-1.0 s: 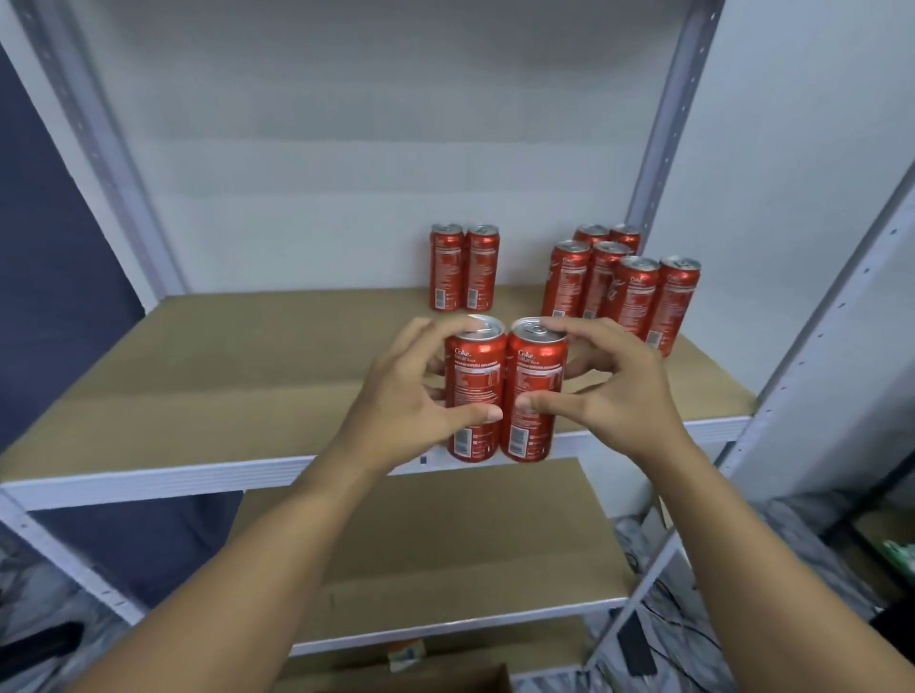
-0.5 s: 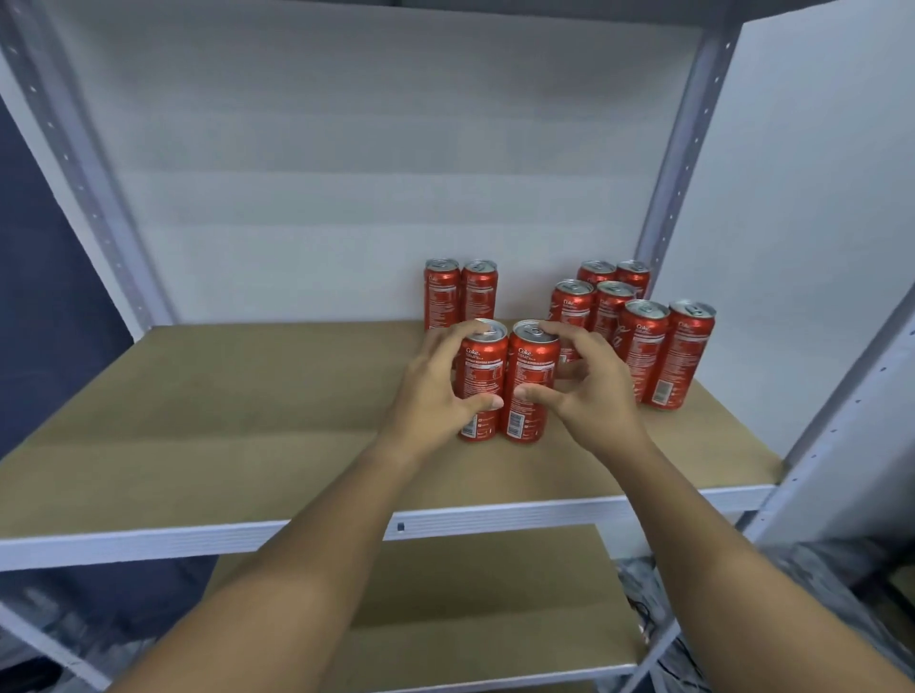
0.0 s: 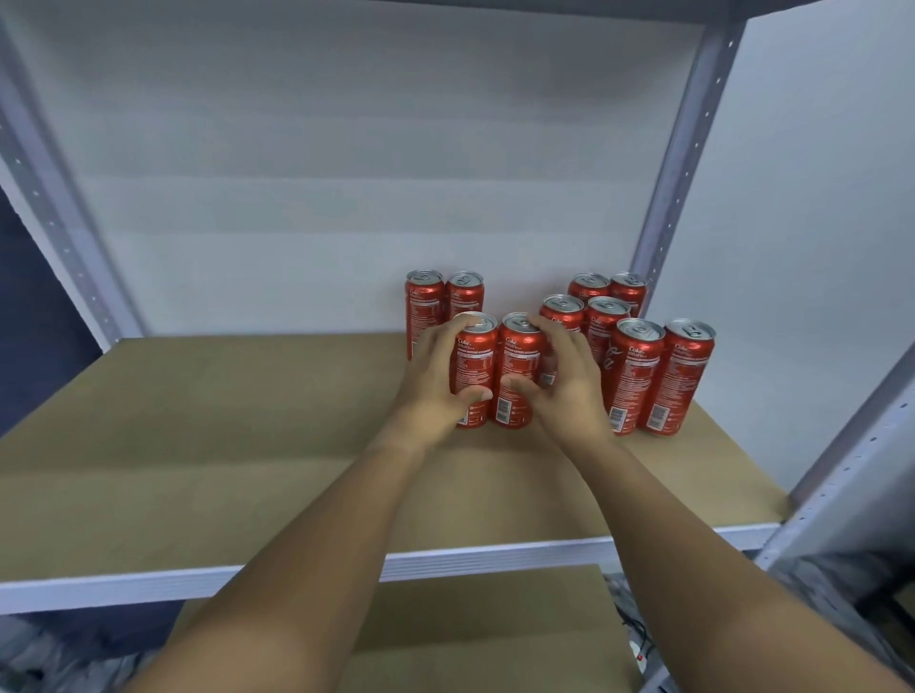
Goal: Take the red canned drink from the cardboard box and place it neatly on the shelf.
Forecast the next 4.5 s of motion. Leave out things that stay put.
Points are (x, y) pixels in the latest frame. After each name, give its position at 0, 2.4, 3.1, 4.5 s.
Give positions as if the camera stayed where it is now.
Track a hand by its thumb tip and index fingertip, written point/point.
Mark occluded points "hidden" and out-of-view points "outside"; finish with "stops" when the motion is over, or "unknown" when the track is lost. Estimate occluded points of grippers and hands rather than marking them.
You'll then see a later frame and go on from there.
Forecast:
red soda can: hidden outside outside (289, 501)
red soda can: hidden outside outside (366, 490)
left hand: (492, 391)/(475, 316) outside outside (325, 482)/(312, 407)
right hand: (507, 377)/(531, 319) outside outside (366, 475)/(379, 414)

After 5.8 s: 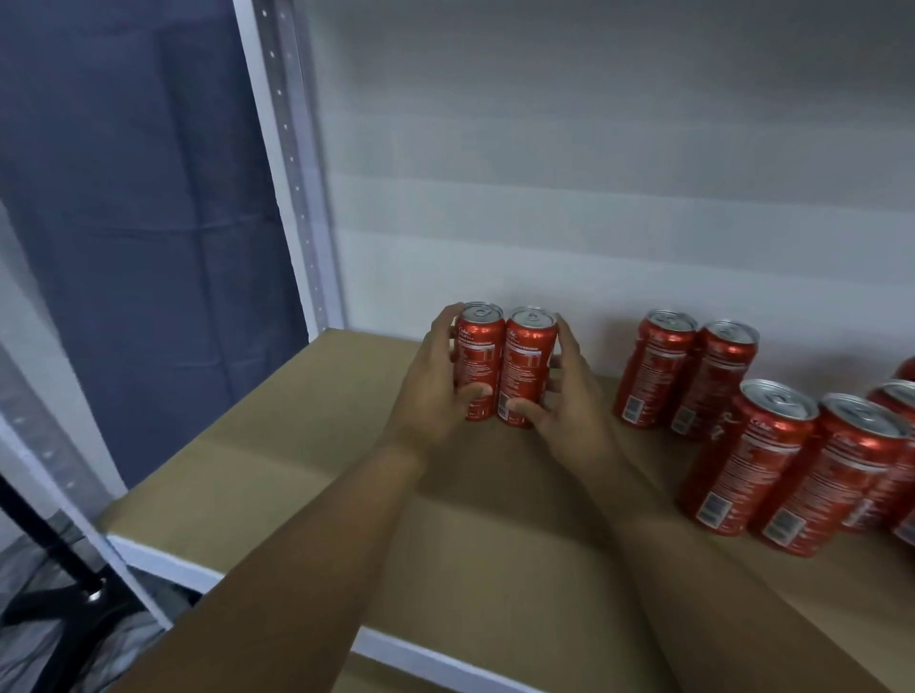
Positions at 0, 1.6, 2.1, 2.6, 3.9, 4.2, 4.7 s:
red soda can: (478, 361) (469, 334) stops
red soda can: (525, 367) (513, 340) stops
red soda can: hidden hidden outside outside outside outside (154, 637)
red soda can: hidden hidden hidden outside outside outside (278, 623)
left hand: (502, 389)/(467, 311) outside outside outside outside outside (241, 606)/(200, 490)
right hand: (508, 402)/(556, 317) outside unknown

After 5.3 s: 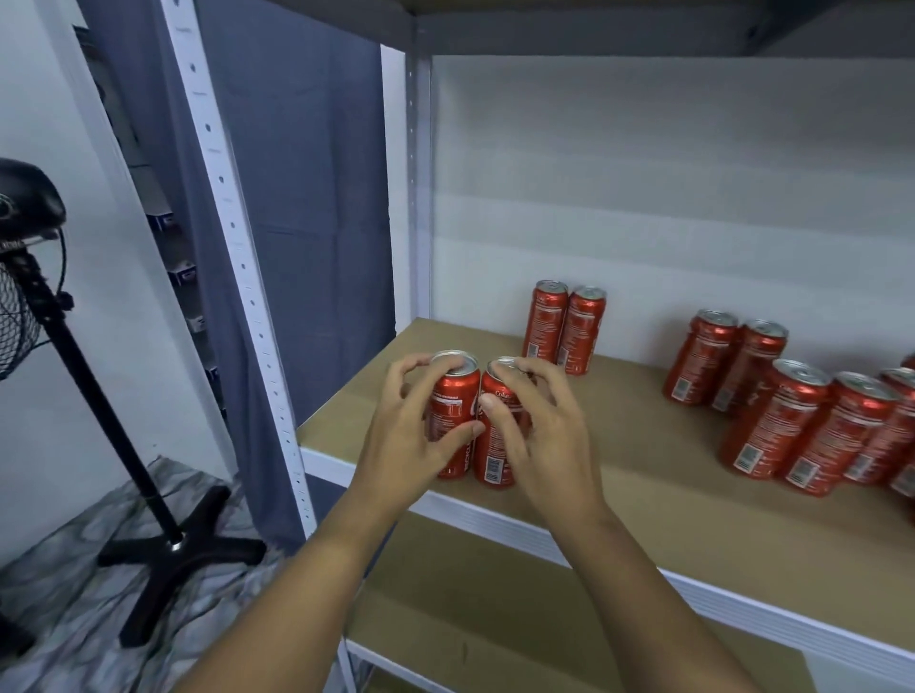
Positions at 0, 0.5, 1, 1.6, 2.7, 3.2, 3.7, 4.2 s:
red soda can: (452, 414) (452, 385) (446, 327) (440, 316) hidden hidden hidden hidden
red soda can: (499, 423) (496, 388) (477, 325) (470, 314) hidden hidden hidden hidden
left hand: (481, 421)/(460, 354) (471, 414)/(447, 338) (462, 351)/(446, 291) (453, 348)/(420, 285) outside unknown
right hand: (490, 397)/(497, 360) (487, 422)/(509, 343) (470, 353)/(492, 293) (466, 355)/(495, 291) outside unknown

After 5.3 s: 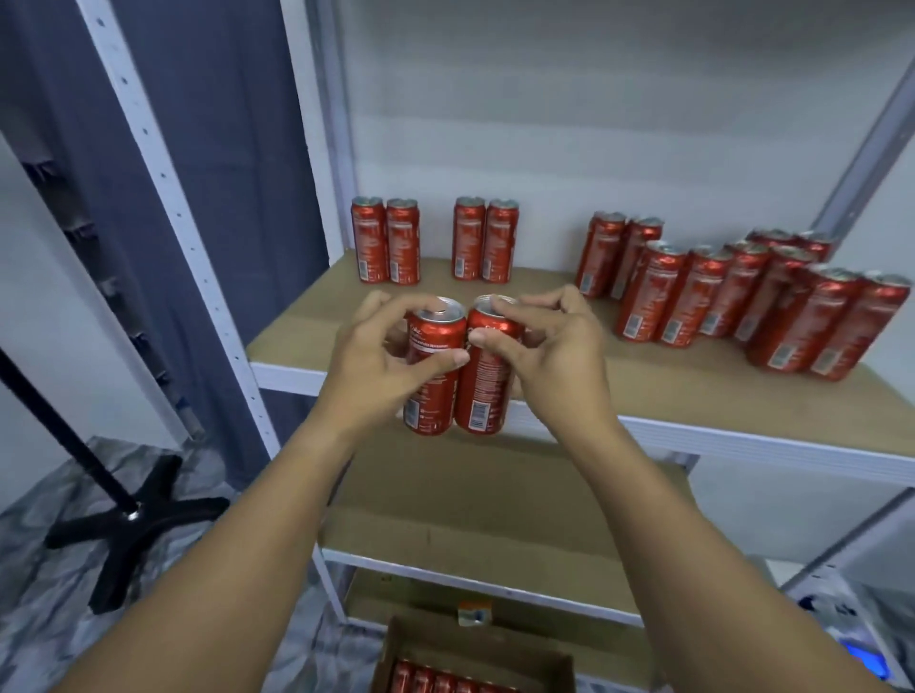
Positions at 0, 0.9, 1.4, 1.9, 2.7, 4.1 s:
red soda can: (433, 367) (443, 308) (433, 293) (411, 267) (404, 265) (404, 265)
red soda can: (488, 366) (487, 312) (475, 293) (448, 265) (440, 267) (440, 267)
left hand: (463, 356)/(446, 308) (469, 312)/(441, 244) (451, 310)/(426, 268) (429, 279)/(408, 244) (437, 357)/(437, 340) outside/(514, 685)
right hand: (476, 332)/(492, 299) (480, 287)/(502, 237) (462, 308)/(493, 242) (428, 262)/(466, 219) (470, 364)/(471, 339) outside

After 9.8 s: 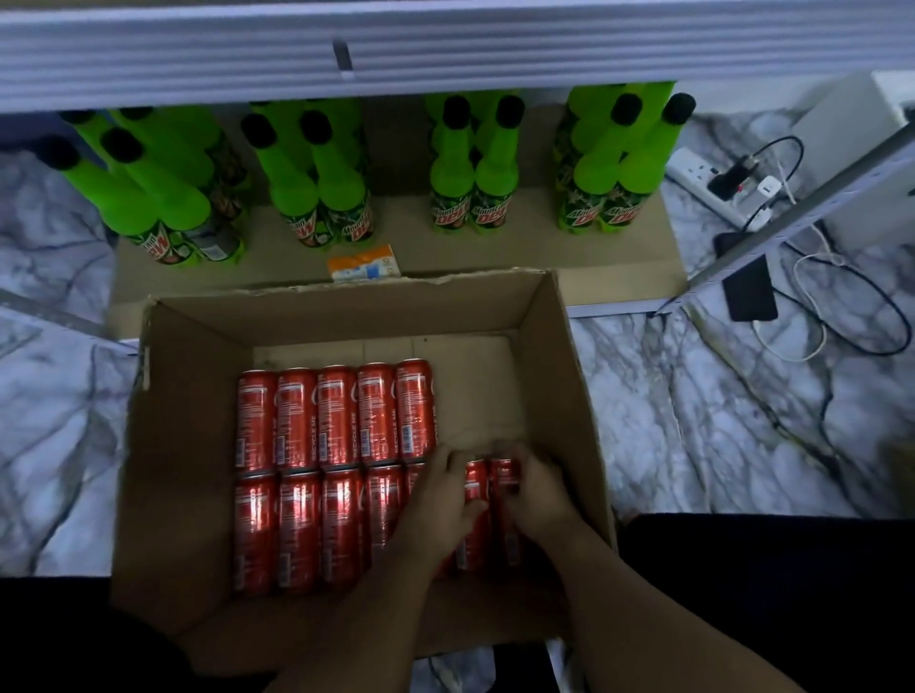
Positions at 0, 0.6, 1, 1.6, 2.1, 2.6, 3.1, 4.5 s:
red soda can: (472, 514) (467, 485) (443, 377) hidden hidden hidden hidden hidden
red soda can: (506, 512) (510, 483) (555, 376) hidden hidden hidden hidden hidden
left hand: (486, 500)/(475, 452) (484, 476)/(473, 424) (485, 365)/(476, 274) unknown
right hand: (508, 486)/(494, 451) (507, 478)/(500, 439) (537, 381)/(539, 284) unknown

